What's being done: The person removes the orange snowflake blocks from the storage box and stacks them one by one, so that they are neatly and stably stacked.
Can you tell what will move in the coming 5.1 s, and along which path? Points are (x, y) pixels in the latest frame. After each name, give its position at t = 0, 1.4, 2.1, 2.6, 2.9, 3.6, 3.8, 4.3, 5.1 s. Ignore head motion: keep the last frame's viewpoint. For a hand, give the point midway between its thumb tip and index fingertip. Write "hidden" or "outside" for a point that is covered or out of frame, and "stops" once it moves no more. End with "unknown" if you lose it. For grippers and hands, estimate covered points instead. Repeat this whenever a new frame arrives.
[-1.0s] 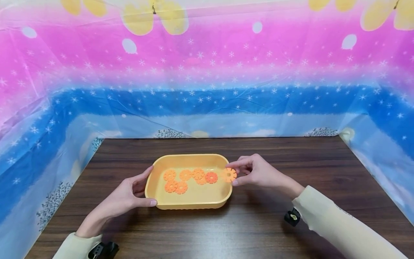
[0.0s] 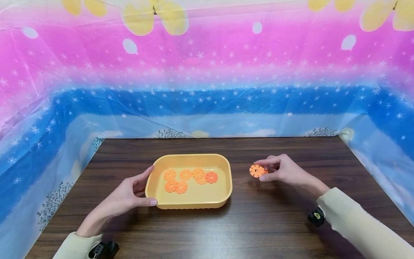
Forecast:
right hand: (250, 169) (257, 170) (256, 170) (256, 171) (257, 170) (261, 172) (257, 172) (245, 175) (211, 178)

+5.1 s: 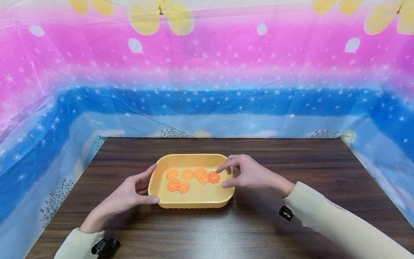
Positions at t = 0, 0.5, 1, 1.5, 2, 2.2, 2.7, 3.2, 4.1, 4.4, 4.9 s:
orange snowflake block: (184, 187) (184, 187) (184, 187) (184, 187) (183, 187) (185, 189) (190, 189) (189, 187) (188, 185) (189, 184) (193, 180)
right hand: (214, 177) (195, 179) (185, 184) (181, 186) (181, 185) (182, 186) (187, 187) (185, 186) (185, 184) (186, 183) (190, 179)

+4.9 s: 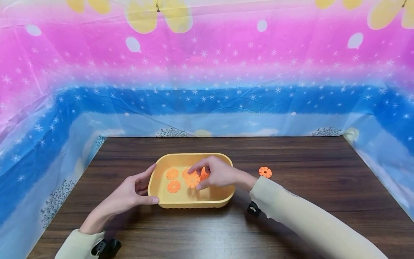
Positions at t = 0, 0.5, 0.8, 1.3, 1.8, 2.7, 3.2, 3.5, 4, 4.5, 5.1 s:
orange snowflake block: (193, 180) (202, 176) (210, 174) (224, 170) (239, 169) (266, 170) stops
right hand: (190, 179) (197, 174) (205, 172) (218, 169) (233, 168) (259, 168) stops

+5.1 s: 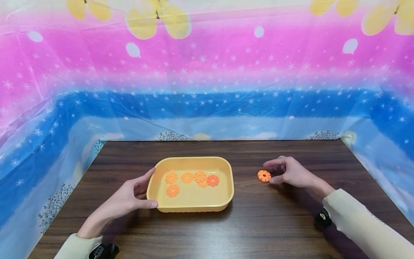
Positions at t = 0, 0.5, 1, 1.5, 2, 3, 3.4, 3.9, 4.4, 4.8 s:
orange snowflake block: (200, 177) (200, 177) (200, 177) (200, 177) (200, 177) (200, 177) (200, 177) (200, 178) (197, 182) (192, 185)
dark orange snowflake block: (213, 181) (213, 181) (213, 181) (213, 181) (213, 181) (213, 181) (213, 181) (210, 185) (206, 189) (199, 192)
right hand: (260, 171) (252, 165) (227, 170) (213, 174) (205, 176) (197, 178) (197, 180) (201, 174) (194, 183) (188, 186)

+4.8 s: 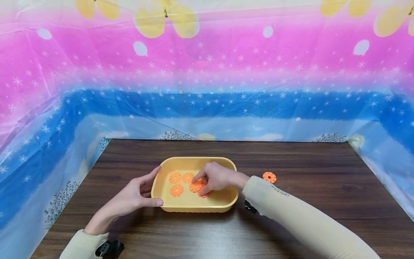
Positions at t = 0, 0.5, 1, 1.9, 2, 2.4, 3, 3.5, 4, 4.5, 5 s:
orange snowflake block: (196, 186) (195, 186) (195, 186) (196, 187) (196, 188) (197, 187) (197, 187) (197, 184) (206, 180) (233, 175) (259, 175)
right hand: (193, 186) (192, 184) (192, 184) (192, 185) (193, 185) (194, 184) (193, 187) (193, 183) (202, 179) (228, 174) (252, 173)

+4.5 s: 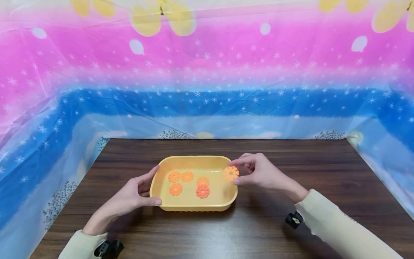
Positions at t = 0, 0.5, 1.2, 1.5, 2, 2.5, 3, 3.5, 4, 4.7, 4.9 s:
orange snowflake block: (231, 173) (257, 173) (270, 174) stops
right hand: (226, 172) (250, 172) (263, 171) (262, 172) (262, 172) (262, 172) (262, 173) (258, 170) (231, 173) (204, 180) (201, 182)

